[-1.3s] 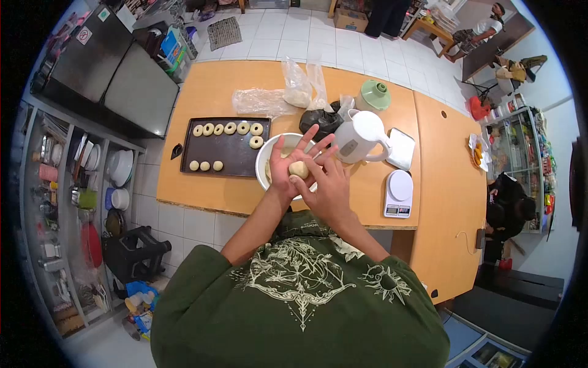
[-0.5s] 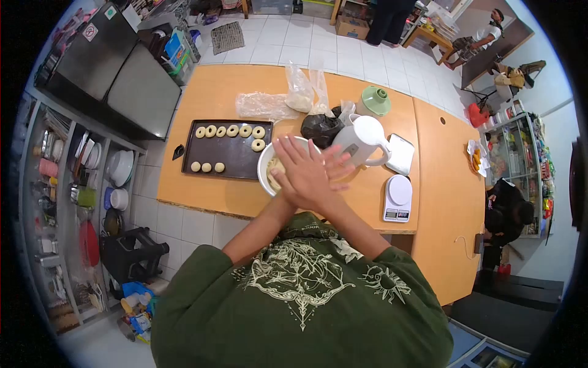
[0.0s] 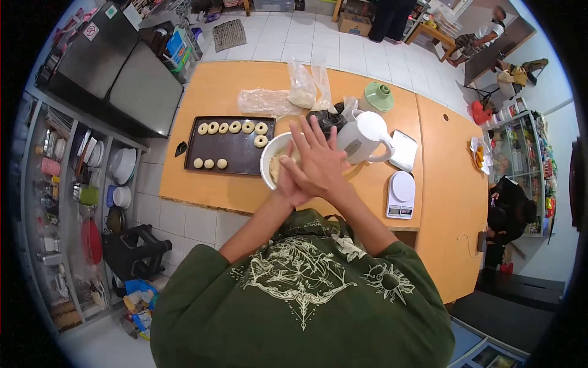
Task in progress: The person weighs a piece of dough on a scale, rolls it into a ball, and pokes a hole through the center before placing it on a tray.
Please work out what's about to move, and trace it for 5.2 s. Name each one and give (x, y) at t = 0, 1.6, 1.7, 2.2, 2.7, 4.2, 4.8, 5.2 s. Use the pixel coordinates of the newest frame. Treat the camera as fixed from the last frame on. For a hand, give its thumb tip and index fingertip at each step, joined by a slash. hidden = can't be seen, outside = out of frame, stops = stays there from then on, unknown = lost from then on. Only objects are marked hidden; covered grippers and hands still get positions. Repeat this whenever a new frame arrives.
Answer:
left hand: (276, 140)/(325, 126) (279, 137)/(322, 136) (282, 140)/(325, 140) (283, 145)/(326, 141) (278, 140)/(307, 121) (273, 135)/(315, 130) (291, 136)/(320, 130) (278, 140)/(321, 135)
right hand: (280, 157)/(294, 121) (282, 165)/(294, 134) (272, 175)/(283, 142) (280, 165)/(287, 133) (281, 159)/(281, 127) (275, 162)/(284, 127) (279, 150)/(279, 117) (268, 167)/(271, 128)

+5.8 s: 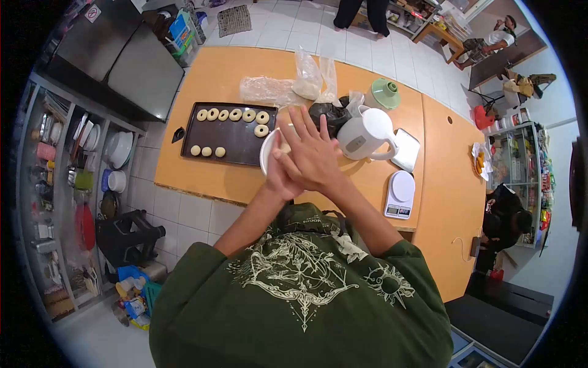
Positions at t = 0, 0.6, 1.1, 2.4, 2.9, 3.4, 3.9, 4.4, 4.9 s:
right hand: (273, 153)/(283, 114) (276, 153)/(283, 116) (268, 170)/(276, 130) (269, 163)/(267, 126) (287, 136)/(293, 106) (265, 167)/(257, 133) (277, 157)/(280, 121) (264, 162)/(267, 125) (291, 187)/(294, 148)

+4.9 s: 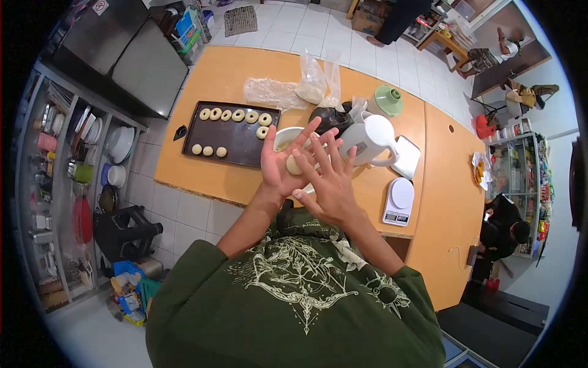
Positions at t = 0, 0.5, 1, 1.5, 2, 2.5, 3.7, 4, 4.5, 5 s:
right hand: (291, 190)/(296, 152) (287, 193)/(291, 160) (285, 197)/(286, 165) (293, 190)/(297, 156) (286, 194)/(288, 164) (291, 190)/(293, 160) unknown

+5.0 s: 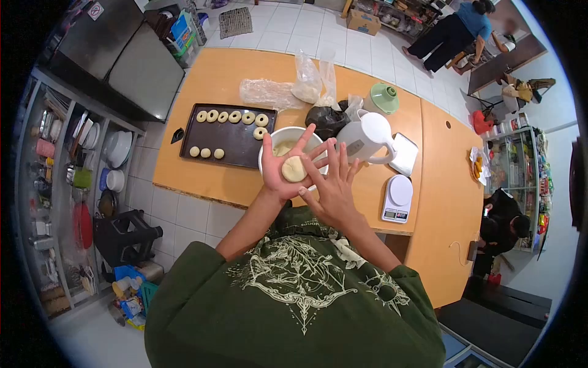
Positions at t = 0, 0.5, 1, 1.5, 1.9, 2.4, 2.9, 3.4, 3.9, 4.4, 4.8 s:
left hand: (264, 131)/(314, 124) (266, 132)/(317, 126) (265, 129)/(318, 123) (265, 130)/(317, 123) (268, 132)/(318, 126) (270, 138)/(316, 130) (265, 137)/(313, 128) (262, 134)/(310, 123) (269, 131)/(316, 123) (276, 127)/(323, 125) (276, 129)/(324, 128)
right hand: (298, 189)/(302, 158) (289, 193)/(292, 162) (298, 195)/(301, 170) (295, 195)/(301, 172) (291, 199)/(300, 173) (293, 200)/(303, 175) (291, 200)/(300, 176) (287, 199)/(297, 173) (295, 195)/(300, 170) (306, 181)/(306, 168) (302, 187)/(304, 170)

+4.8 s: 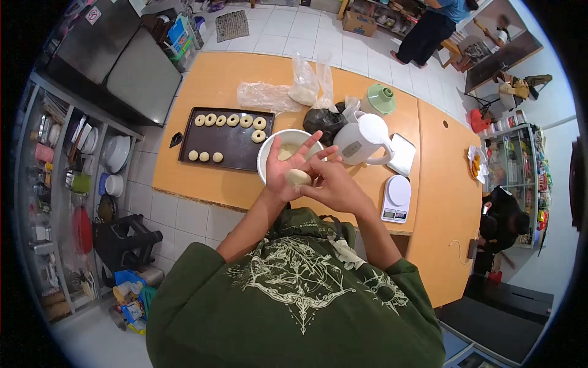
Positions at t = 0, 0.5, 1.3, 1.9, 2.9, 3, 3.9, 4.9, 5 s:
right hand: (300, 189)/(303, 172) (298, 191)/(298, 167) (291, 197)/(294, 173) (292, 192)/(298, 177) (298, 190)/(302, 177) (296, 189)/(301, 175) (294, 199)/(302, 179) (301, 194)/(304, 177) (305, 193)/(307, 178)

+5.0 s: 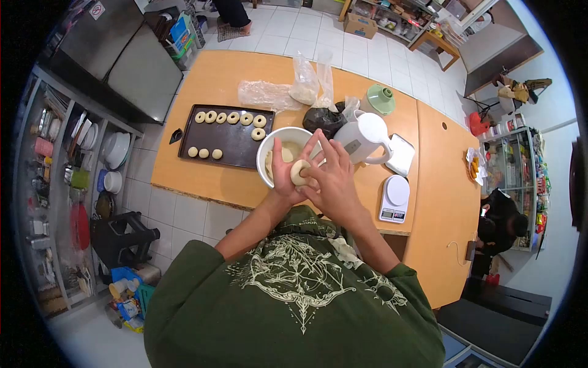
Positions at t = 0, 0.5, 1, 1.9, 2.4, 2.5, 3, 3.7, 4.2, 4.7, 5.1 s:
small round piece of pale dough: (300, 172) (317, 179) (314, 176) (320, 178) (313, 178) (312, 177) (307, 178) (300, 174) (303, 177) stops
left hand: (272, 136)/(323, 130) (294, 140)/(340, 140) (285, 138)/(334, 133) (299, 139)/(347, 140) (287, 139)/(336, 135) (285, 137)/(336, 132) (279, 137)/(329, 132) (274, 134)/(323, 129) (278, 136)/(328, 137) stops
right hand: (304, 189)/(307, 173) (315, 194)/(319, 177) (315, 193)/(316, 175) (319, 193)/(323, 178) (313, 193)/(318, 177) (309, 191)/(314, 177) (305, 191)/(310, 173) (317, 184)/(317, 170) (315, 183)/(312, 173) (309, 189)/(309, 176) (311, 191)/(308, 178)

